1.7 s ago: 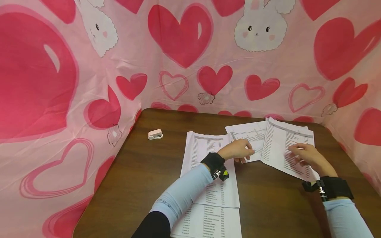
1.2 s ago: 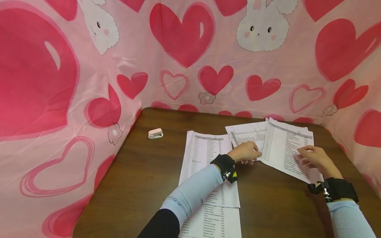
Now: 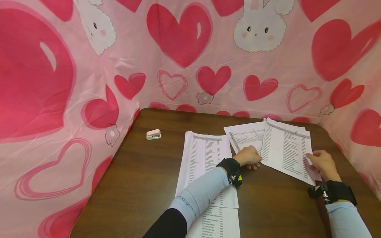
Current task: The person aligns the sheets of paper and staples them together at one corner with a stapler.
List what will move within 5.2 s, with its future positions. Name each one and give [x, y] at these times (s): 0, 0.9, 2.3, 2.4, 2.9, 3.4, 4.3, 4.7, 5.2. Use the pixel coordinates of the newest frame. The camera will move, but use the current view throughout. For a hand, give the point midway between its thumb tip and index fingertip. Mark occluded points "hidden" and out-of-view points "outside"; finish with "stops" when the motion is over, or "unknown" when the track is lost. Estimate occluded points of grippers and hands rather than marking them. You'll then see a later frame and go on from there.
printed sheet of paper: [286, 149] [286, 149] [273, 138] [272, 137] [268, 133] [259, 129] [240, 130] [234, 134] [227, 139]
left hand: [260, 162] [256, 162] [247, 155] [246, 154] [240, 155] [229, 152] [205, 156] [199, 163] [192, 171]
right hand: [313, 156] [311, 159] [298, 146] [296, 145] [290, 141] [281, 137] [263, 139] [257, 141] [250, 145]

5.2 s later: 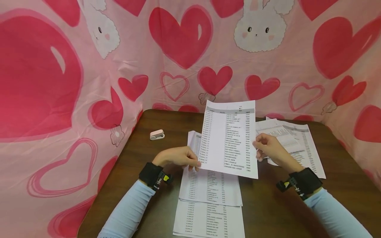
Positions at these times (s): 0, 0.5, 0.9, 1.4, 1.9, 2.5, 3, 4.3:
printed sheet of paper: [229, 138] [224, 146] [220, 150] [215, 160] [212, 164] stops
left hand: [196, 169] [192, 178] [188, 185] [183, 193] [180, 197] [178, 193] [190, 172] [228, 146]
right hand: [252, 143] [247, 151] [243, 156] [239, 163] [235, 166] [233, 167] [239, 160] [268, 134]

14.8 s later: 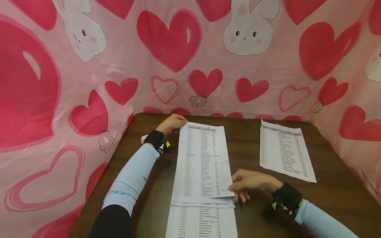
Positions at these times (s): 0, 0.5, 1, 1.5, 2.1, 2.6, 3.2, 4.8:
printed sheet of paper with pen marks: [204, 159] [203, 163] [205, 168] [206, 177] stops
left hand: [184, 123] [186, 127] [186, 128] [190, 123] [210, 123] [229, 130] [242, 144] [256, 158]
right hand: [229, 194] [228, 196] [231, 198] [234, 188] [247, 165] [265, 151] [285, 148] [307, 157]

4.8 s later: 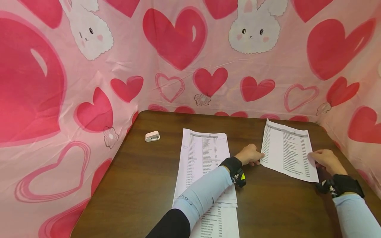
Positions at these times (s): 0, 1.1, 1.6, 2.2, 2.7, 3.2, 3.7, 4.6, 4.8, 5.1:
printed sheet of paper with a curled top edge: [288, 149] [281, 141] [269, 133] [253, 127] [238, 131] [226, 135] [213, 144] [205, 151] [204, 156] [203, 160]
left hand: [260, 158] [250, 154] [238, 148] [220, 144] [207, 150] [196, 160] [185, 171] [174, 179] [173, 182] [173, 184]
right hand: [313, 158] [304, 145] [290, 138] [275, 132] [261, 133] [248, 138] [234, 146] [226, 154] [225, 158] [224, 161]

